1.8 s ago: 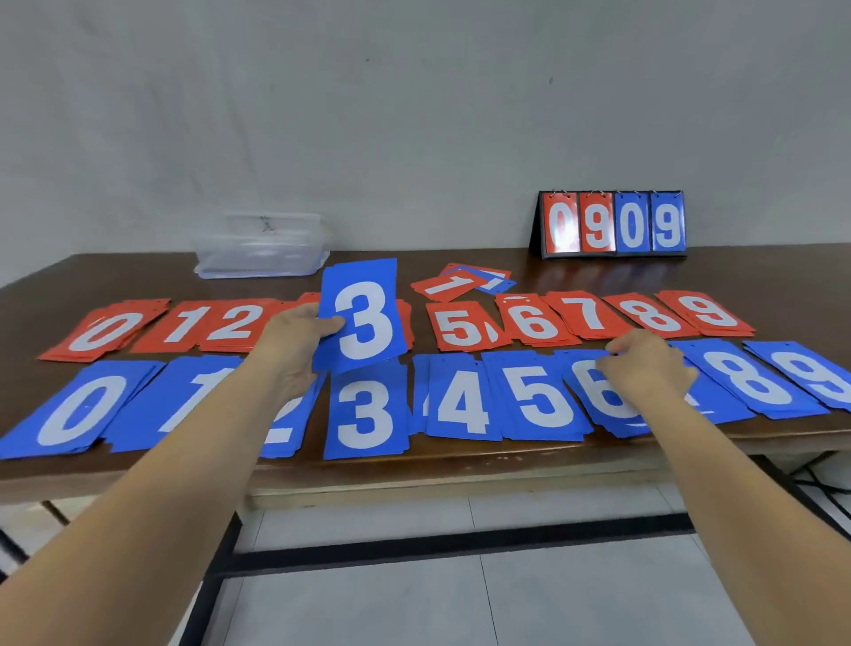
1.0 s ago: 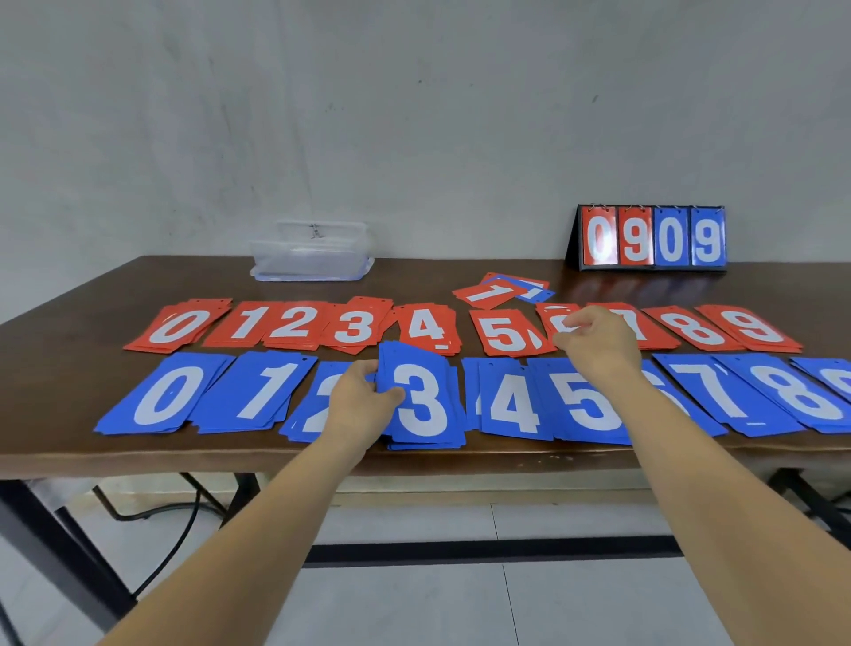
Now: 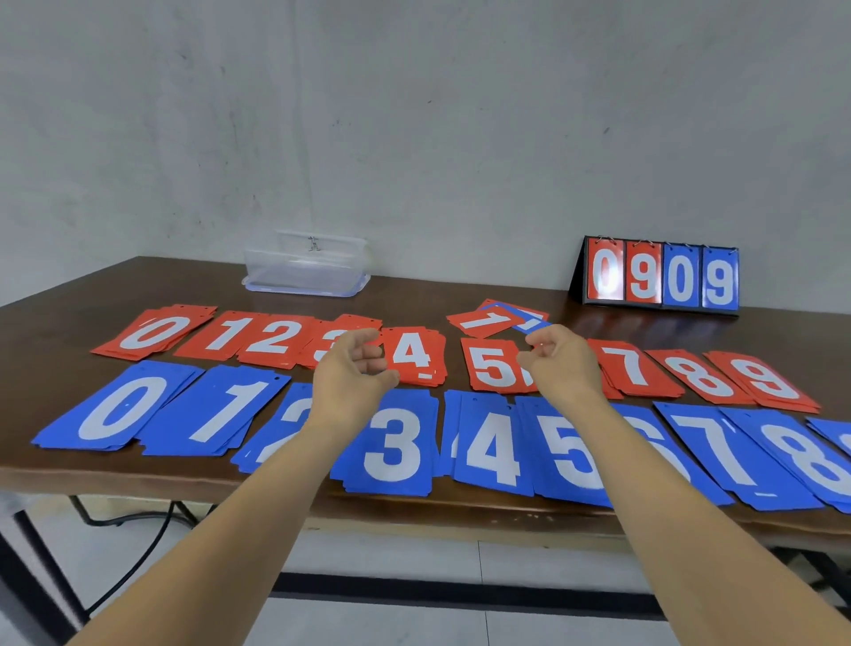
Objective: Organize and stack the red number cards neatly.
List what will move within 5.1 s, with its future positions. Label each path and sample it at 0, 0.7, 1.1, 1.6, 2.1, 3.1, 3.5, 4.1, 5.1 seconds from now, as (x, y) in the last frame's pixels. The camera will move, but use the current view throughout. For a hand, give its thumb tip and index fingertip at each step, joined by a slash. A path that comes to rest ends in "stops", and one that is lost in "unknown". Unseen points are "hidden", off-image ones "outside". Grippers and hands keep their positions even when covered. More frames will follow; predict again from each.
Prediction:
red number 1 card: (481, 321) (481, 321) (487, 316) (467, 309) (407, 282) (404, 277) (414, 267) (407, 274) (408, 273)
red number 1 card: hidden hidden hidden hidden (462, 318) (478, 271) (436, 287) (428, 294) (430, 291)
blue number 7 card: (524, 320) (524, 320) (524, 320) (517, 300) (517, 283) stops
left hand: (396, 372)/(374, 330) (468, 306)/(450, 288) (491, 329)/(462, 308) (465, 321)/(441, 304) (393, 280)/(389, 284) (392, 282)/(387, 284) (417, 282)/(415, 287) (409, 288)/(404, 293) (411, 286)/(408, 291)
right hand: (521, 350)/(529, 334) (543, 302)/(550, 295) (527, 302)/(534, 295) (525, 306)/(531, 299) (492, 296)/(501, 295) (494, 250)/(496, 254) (453, 255)/(454, 269) (481, 318)/(504, 303) (489, 303)/(498, 288)

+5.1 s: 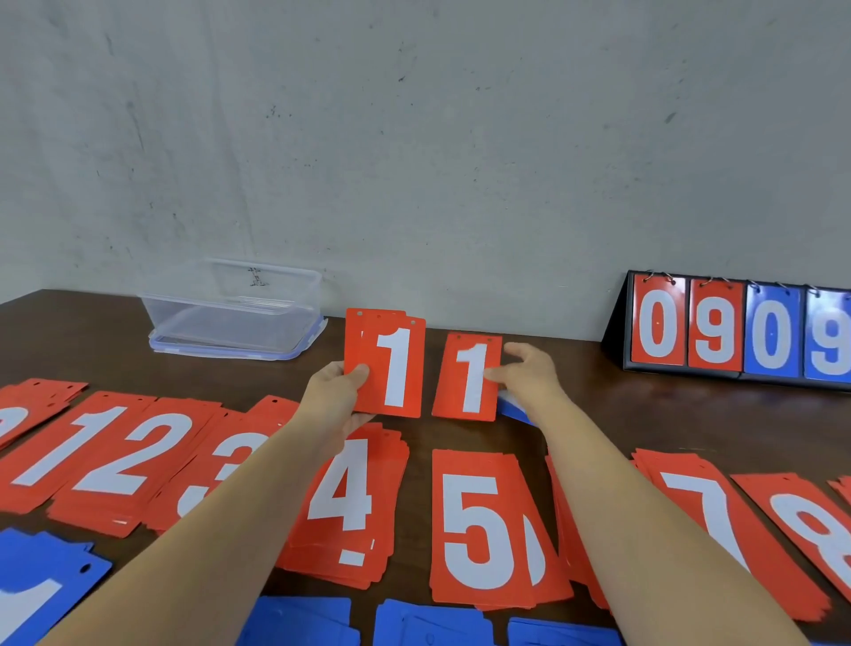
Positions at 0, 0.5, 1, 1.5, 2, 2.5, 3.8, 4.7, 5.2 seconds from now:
red number 1 card: (468, 376) (425, 353) (421, 340) (416, 353) (292, 336) (77, 407) (79, 435) stops
red number 1 card: hidden (532, 382) (532, 382) (532, 382) (532, 382) (532, 382) (532, 382) (532, 382) (505, 386)
blue number 7 card: (513, 408) (513, 408) (513, 408) (513, 408) (513, 408) (513, 408) (509, 405) (499, 360) (395, 357)
left hand: (364, 361)/(363, 363) (393, 352)/(394, 351) (401, 353)/(401, 340) (387, 366)/(400, 363) (252, 352)/(271, 346) (9, 413)/(32, 405) (378, 379)/(371, 363) (499, 366)/(477, 337) (393, 349)/(390, 348)
right hand: (486, 377)/(500, 350) (436, 357)/(450, 351) (450, 345)/(441, 342) (437, 360)/(429, 374) (398, 335)/(390, 341) (295, 367)/(280, 363) (530, 410)/(568, 405) (531, 355)/(529, 314) (516, 405)/(528, 382)

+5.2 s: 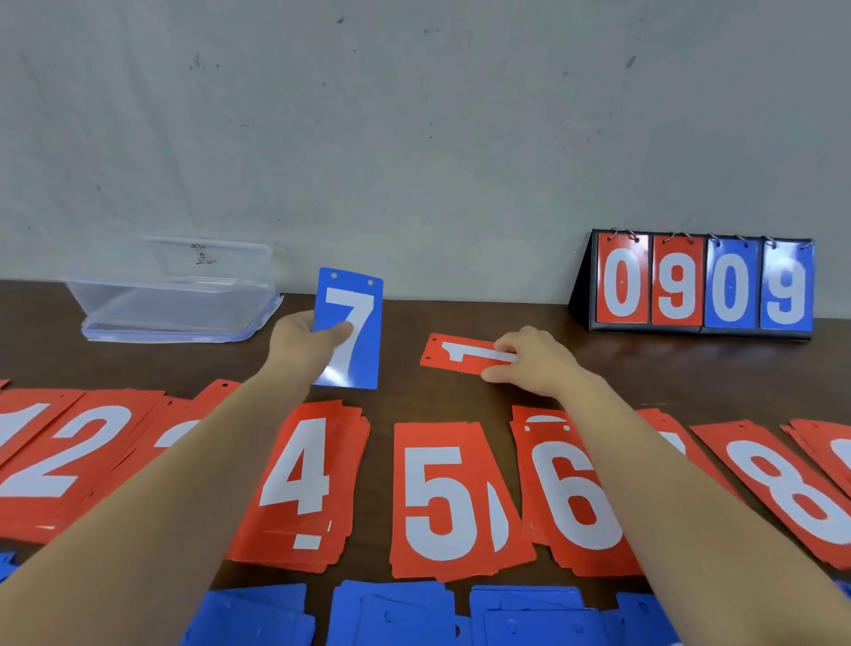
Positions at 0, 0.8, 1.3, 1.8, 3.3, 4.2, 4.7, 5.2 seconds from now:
red number 1 card: (472, 354) (481, 348) (487, 275) (389, 330) (30, 437) (6, 440) stops
blue number 7 card: (346, 329) (345, 335) (345, 329) (432, 312) (305, 433) outside outside outside
left hand: (349, 322)/(346, 321) (342, 330)/(343, 329) (327, 331)/(304, 311) (359, 324)/(369, 321) outside (302, 501)/(316, 436) outside/(490, 555) outside/(527, 558)
right hand: (481, 372)/(494, 348) (471, 366)/(507, 341) (494, 287)/(491, 288) (421, 317)/(414, 325) (338, 427)/(364, 415) outside outside outside

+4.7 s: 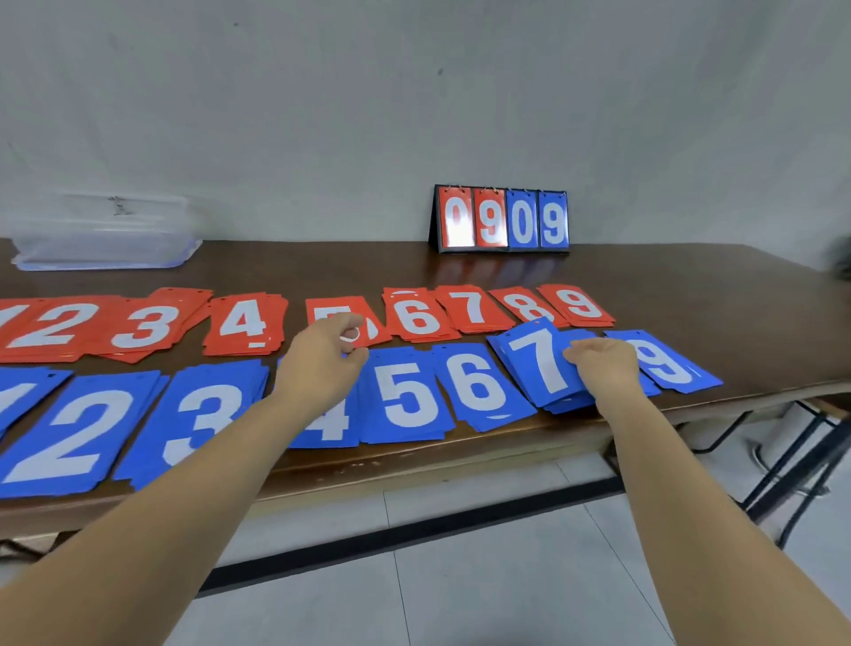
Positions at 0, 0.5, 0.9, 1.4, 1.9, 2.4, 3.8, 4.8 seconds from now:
blue number 7 card: (543, 361) (536, 369) (522, 368) (522, 368) hidden hidden hidden hidden
left hand: (360, 342)/(358, 311) (380, 345)/(377, 314) (378, 341)/(374, 309) (214, 325)/(213, 294) outside outside outside outside
right hand: (566, 346)/(567, 343) (562, 358)/(568, 350) (509, 334)/(509, 326) (328, 305)/(337, 285) (49, 332)/(87, 298) outside outside outside

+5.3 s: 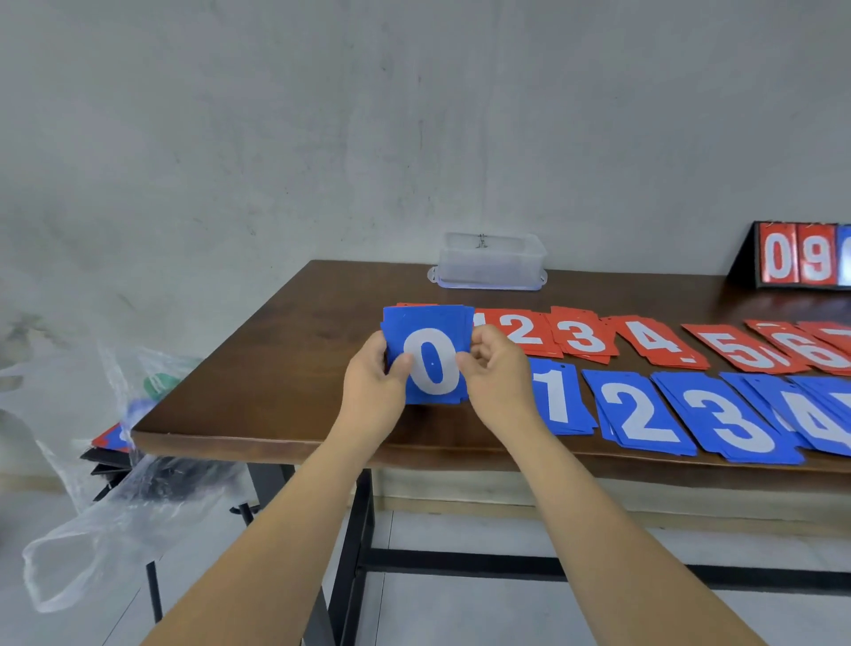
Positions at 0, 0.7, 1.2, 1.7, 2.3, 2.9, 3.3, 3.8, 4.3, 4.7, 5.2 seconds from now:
stack of blue 0 cards: (428, 356) (442, 350) (460, 368) (475, 384) (491, 416) (507, 448) (553, 423) (559, 423) (559, 473) (628, 448) (669, 439)
stack of blue 1 cards: (558, 396) (558, 396) (558, 396) (532, 413) (537, 437) (571, 488) (610, 428) hidden hidden hidden hidden
stack of blue 2 cards: (638, 412) (638, 412) (638, 412) (638, 412) (638, 412) (638, 412) (638, 412) (625, 434) (630, 499) hidden hidden
stack of blue 3 cards: (727, 418) (727, 418) (727, 418) (727, 418) (727, 418) (727, 418) (727, 418) (727, 418) (727, 418) (727, 418) (722, 439)
left hand: (405, 354)/(410, 342) (421, 358)/(428, 348) (446, 370)/(451, 371) (462, 388)/(463, 388) (470, 420)/(460, 420) (488, 457)/(481, 456) (532, 429)/(517, 411) (549, 430)/(537, 427) (552, 479)/(551, 474) (628, 460)/(619, 451) (674, 447)/(656, 443)
right hand: (460, 352)/(465, 353) (457, 367)/(461, 367) (511, 356)/(504, 354) (523, 402)/(523, 372) (536, 425)/(524, 385) (541, 442)/(534, 442) (632, 382)/(618, 356) (616, 420)/(603, 387) (589, 457)/(558, 435) (692, 393)/(665, 371) (699, 421)/(670, 388)

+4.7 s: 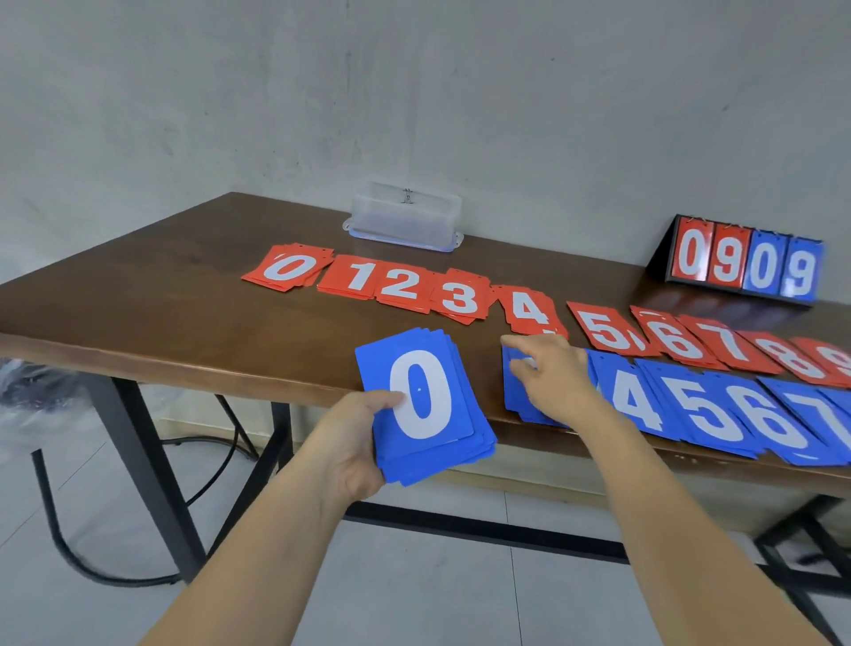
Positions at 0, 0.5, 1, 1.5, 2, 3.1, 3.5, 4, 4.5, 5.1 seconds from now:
stack of blue 0 cards: (420, 394) (466, 391) (497, 425) (534, 425) (560, 430) (601, 427) (626, 423) (638, 466) (693, 453) (707, 459)
stack of blue 3 cards: (529, 392) (534, 403) (567, 451) hidden hidden hidden hidden hidden hidden hidden
stack of blue 4 cards: (632, 397) (632, 397) (632, 397) (632, 397) (614, 416) hidden hidden hidden hidden hidden
stack of blue 5 cards: (699, 406) (699, 406) (699, 406) (699, 406) (699, 406) (699, 406) (674, 419) (677, 434) hidden hidden
stack of blue 6 cards: (769, 418) (769, 418) (769, 418) (769, 418) (769, 418) (769, 418) (769, 418) (769, 418) (769, 418) (735, 438)
left hand: (408, 402)/(415, 397) (463, 398)/(461, 396) (497, 429)/(490, 425) (536, 433)/(528, 426) (565, 434)/(552, 428) (607, 422)/(595, 421) (631, 416)/(615, 414) (637, 466)/(623, 457) (700, 453)/(675, 439) (708, 453)/(694, 441)
right hand: (516, 355)/(502, 334) (517, 383)/(509, 352) (515, 407)/(491, 401) (585, 375)/(562, 340) (602, 392)/(582, 366) (672, 390)/(663, 364) (672, 396)/(655, 379) (660, 424)/(631, 412) (743, 396)/(712, 371) (733, 426)/(703, 405)

